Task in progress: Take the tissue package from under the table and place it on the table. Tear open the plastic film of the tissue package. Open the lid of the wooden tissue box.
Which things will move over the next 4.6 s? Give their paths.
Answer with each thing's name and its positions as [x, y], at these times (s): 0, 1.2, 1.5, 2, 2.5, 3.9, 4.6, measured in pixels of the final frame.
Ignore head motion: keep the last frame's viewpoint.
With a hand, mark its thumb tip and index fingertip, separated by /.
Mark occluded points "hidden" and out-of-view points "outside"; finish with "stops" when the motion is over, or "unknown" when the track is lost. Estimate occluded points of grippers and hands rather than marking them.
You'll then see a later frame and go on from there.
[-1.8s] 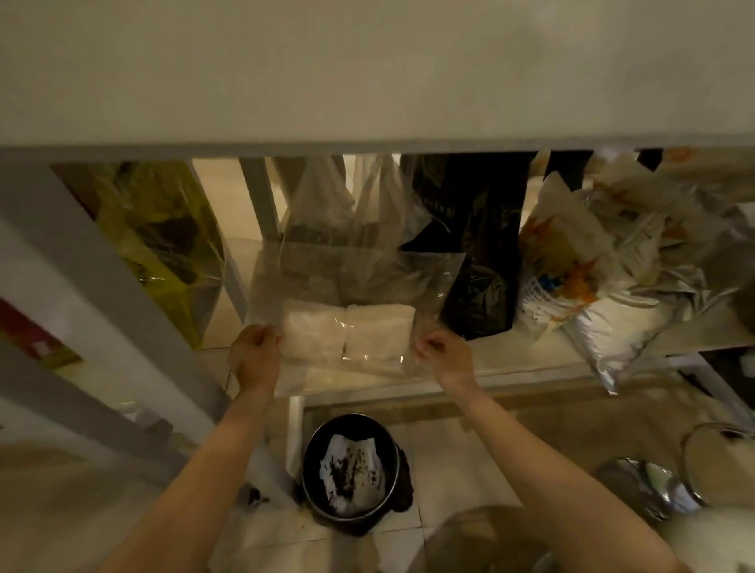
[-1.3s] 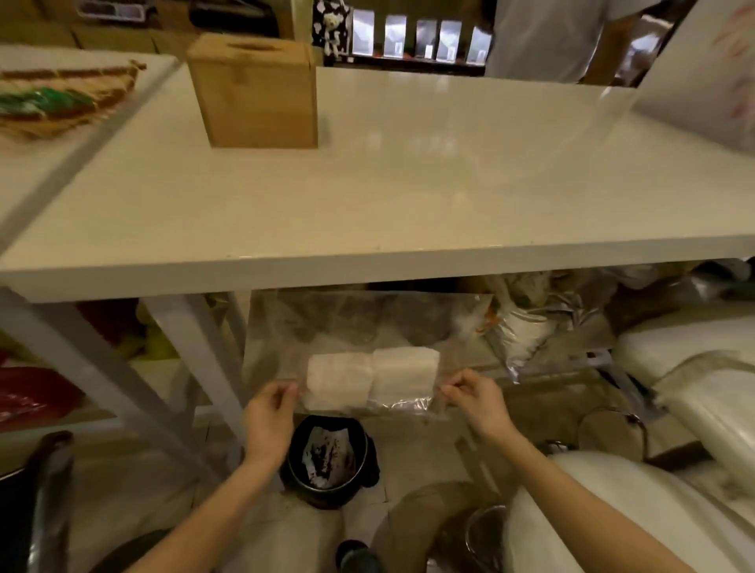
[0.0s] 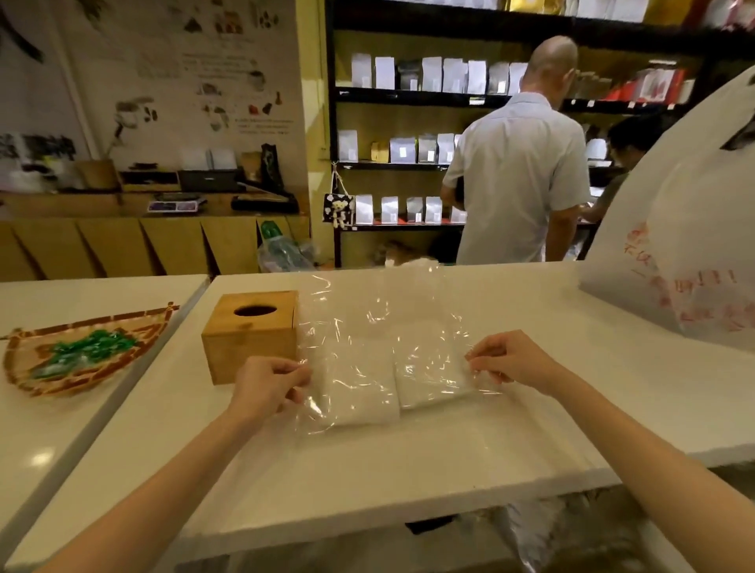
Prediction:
clear plastic bag: [389, 348] [378, 348] [393, 350] [394, 366] [384, 389] [384, 340] [384, 340]
stack of white tissues: [360, 384] [366, 374] [368, 372] [369, 376] [362, 365] stops
left hand: [311, 369]/[311, 378] [322, 337]/[328, 341] [345, 315]/[350, 329] [413, 281]/[441, 327] [436, 326]/[449, 348] [264, 295]/[263, 279] [247, 329]/[240, 288]
right hand: [476, 368]/[471, 364] [384, 350]/[380, 351] [435, 350]/[427, 352] [447, 341]/[435, 337] [478, 402]/[472, 401] [313, 324]/[313, 288] [271, 327]/[271, 292]

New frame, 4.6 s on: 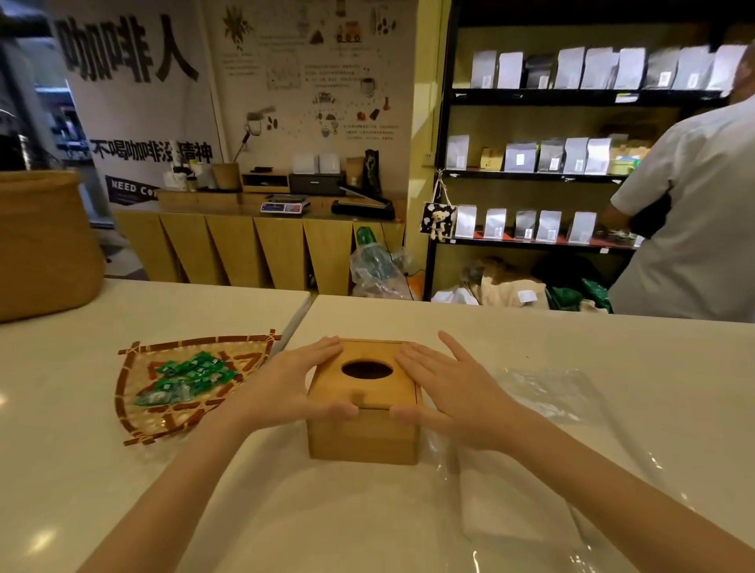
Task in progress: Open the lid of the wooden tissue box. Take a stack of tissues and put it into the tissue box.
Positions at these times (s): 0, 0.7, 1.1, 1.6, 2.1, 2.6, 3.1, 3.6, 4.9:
clear plastic bag: [554, 490] [554, 490] [554, 490] [554, 490] [554, 490] [554, 490] [554, 490] [551, 536] [547, 525]
stack of white tissues: [516, 496] [516, 496] [516, 496] [516, 496] [516, 496] [516, 496] [516, 496] [507, 506] outside
wooden tissue box lid: [367, 372] [371, 318] stops
left hand: [362, 408]/[352, 336] [350, 312]/[337, 319] [349, 309]/[331, 316] [349, 311]/[331, 315] [511, 448]/[512, 407] outside/[629, 539] outside [559, 474]/[582, 447] [511, 489]/[514, 457]
right hand: [392, 408]/[387, 346] [400, 321]/[394, 321] [403, 321]/[395, 314] [405, 323]/[398, 314] [513, 383]/[501, 367] outside/[682, 548] outside outside/[528, 500] outside

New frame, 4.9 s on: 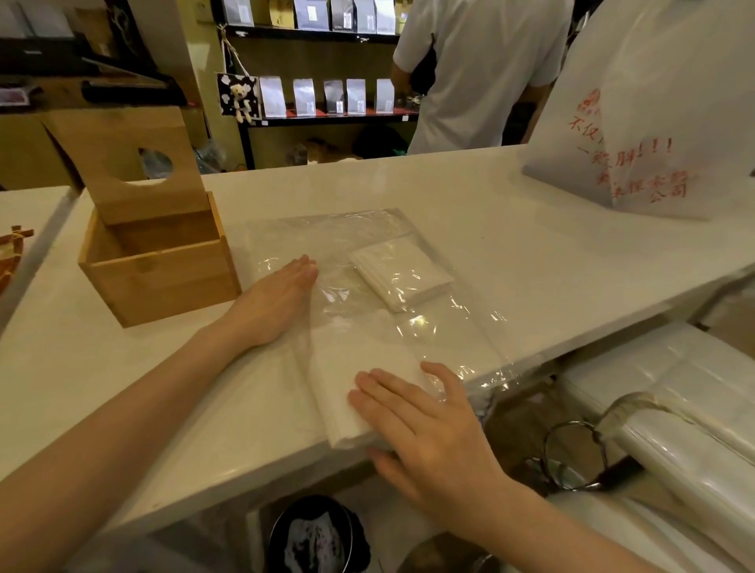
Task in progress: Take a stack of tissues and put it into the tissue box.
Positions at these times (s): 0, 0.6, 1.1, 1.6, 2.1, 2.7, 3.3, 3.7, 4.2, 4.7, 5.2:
clear plastic bag: [366, 313] [361, 301] [356, 290] stops
stack of white tissues: [366, 384] [358, 372] [299, 249] [171, 201] [149, 218] [168, 239] [176, 251] [179, 253] [178, 260] [175, 253] [167, 249]
right hand: [364, 443]/[352, 395] [411, 377]/[385, 311] [325, 237]/[310, 232] [198, 170]/[194, 178] [173, 179]/[188, 193] [187, 205]/[200, 206] [200, 216]/[204, 210] [195, 224]/[201, 214] [222, 239]/[226, 236] [182, 235]/[196, 225] [393, 263]/[405, 242]

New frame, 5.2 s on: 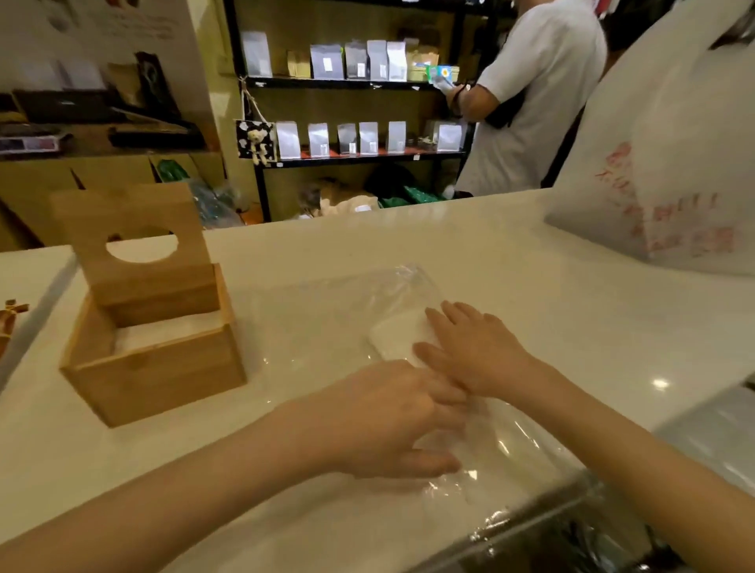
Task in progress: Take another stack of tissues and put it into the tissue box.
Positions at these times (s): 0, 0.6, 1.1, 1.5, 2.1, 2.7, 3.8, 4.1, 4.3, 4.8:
clear plastic bag: [372, 378] [372, 378] [375, 392] [353, 389] [348, 394] [361, 393] [359, 342] stops
stack of white tissues: [403, 337] [403, 337] [403, 337] [430, 348] [448, 371] [508, 484] [348, 277] [239, 265] [192, 289] [149, 298]
left hand: [457, 458]/[453, 428] [482, 450]/[492, 414] [483, 400]/[496, 383] [403, 301]/[405, 277] [395, 317]/[404, 308] [409, 337]/[408, 310] [278, 250]/[330, 272] [206, 253]/[211, 252] [160, 276]/[172, 275] [100, 260]/[105, 272]
right hand: [417, 342]/[429, 313] [449, 339]/[440, 308] [485, 487]/[441, 448] [418, 409]/[416, 342] [437, 440]/[429, 366] [520, 530]/[504, 506] [378, 244]/[354, 237] [274, 238]/[266, 239] [229, 263]/[227, 266] [186, 266]/[207, 268]

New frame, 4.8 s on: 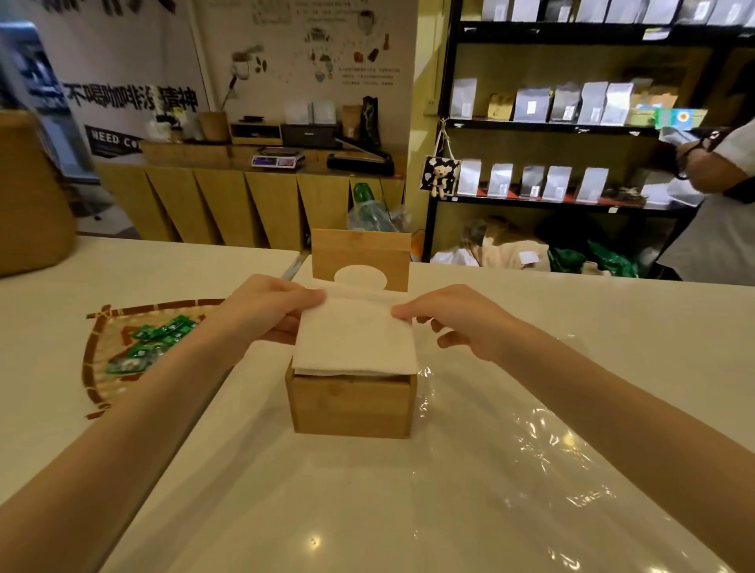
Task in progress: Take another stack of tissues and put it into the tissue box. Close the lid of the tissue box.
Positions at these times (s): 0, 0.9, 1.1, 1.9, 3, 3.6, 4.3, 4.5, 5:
stack of white tissues: [355, 333] [356, 351] [358, 354] [358, 359] [357, 359] [357, 359] [357, 359] [357, 359] hidden
wooden tissue box lid: [361, 266] [361, 266] [361, 266] [361, 266] [361, 280] [356, 314] [357, 340] [355, 341] [347, 340]
left hand: [330, 290]/[328, 299] [335, 330]/[322, 335] [332, 336]/[319, 345] [335, 371]/[341, 341] [335, 294]/[347, 204] [347, 343]/[339, 279] [323, 386]/[331, 337] [325, 385]/[327, 332] [499, 497]/[451, 444]
right hand: [389, 310]/[402, 313] [389, 325]/[391, 324] [388, 328]/[395, 328] [387, 376]/[397, 352] [387, 285]/[378, 222] [394, 303]/[372, 306] [392, 377]/[363, 342] [381, 385]/[370, 331] [635, 468]/[650, 468]

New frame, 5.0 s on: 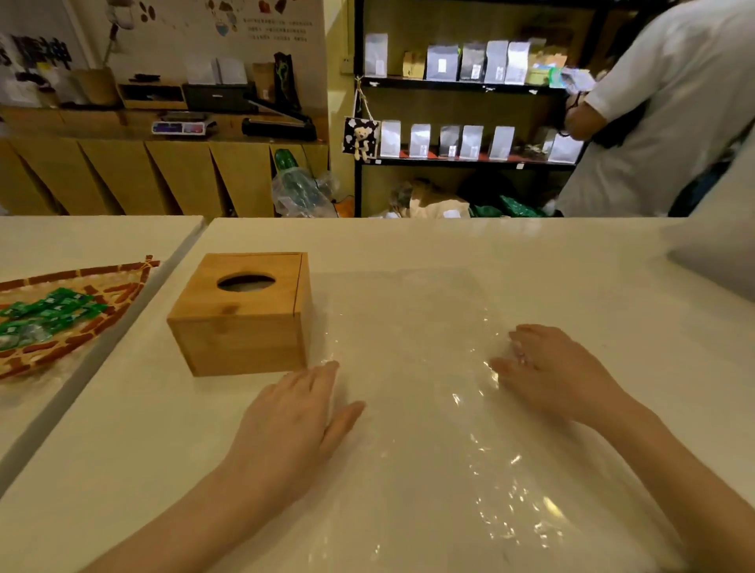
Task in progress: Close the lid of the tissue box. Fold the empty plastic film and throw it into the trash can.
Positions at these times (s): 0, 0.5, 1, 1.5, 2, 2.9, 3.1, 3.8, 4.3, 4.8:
clear plastic bag: [419, 396] [449, 388] [480, 388] [465, 385] [473, 403] [526, 258] [492, 305] [441, 321] [448, 349] [512, 414]
left hand: [365, 384]/[343, 361] [388, 381]/[371, 331] [382, 365]/[384, 314] [380, 372]/[370, 326] [382, 326]/[380, 302] [383, 184]/[454, 250] [443, 249]/[444, 253] [382, 256]/[368, 218] [390, 285]/[393, 270] [402, 448]/[400, 399]
right hand: [493, 358]/[508, 358] [514, 361]/[517, 335] [566, 347]/[554, 304] [552, 354]/[543, 332] [565, 350]/[569, 340] [578, 226]/[567, 223] [533, 268]/[524, 262] [532, 283]/[535, 240] [522, 301]/[518, 278] [518, 252]/[507, 268]

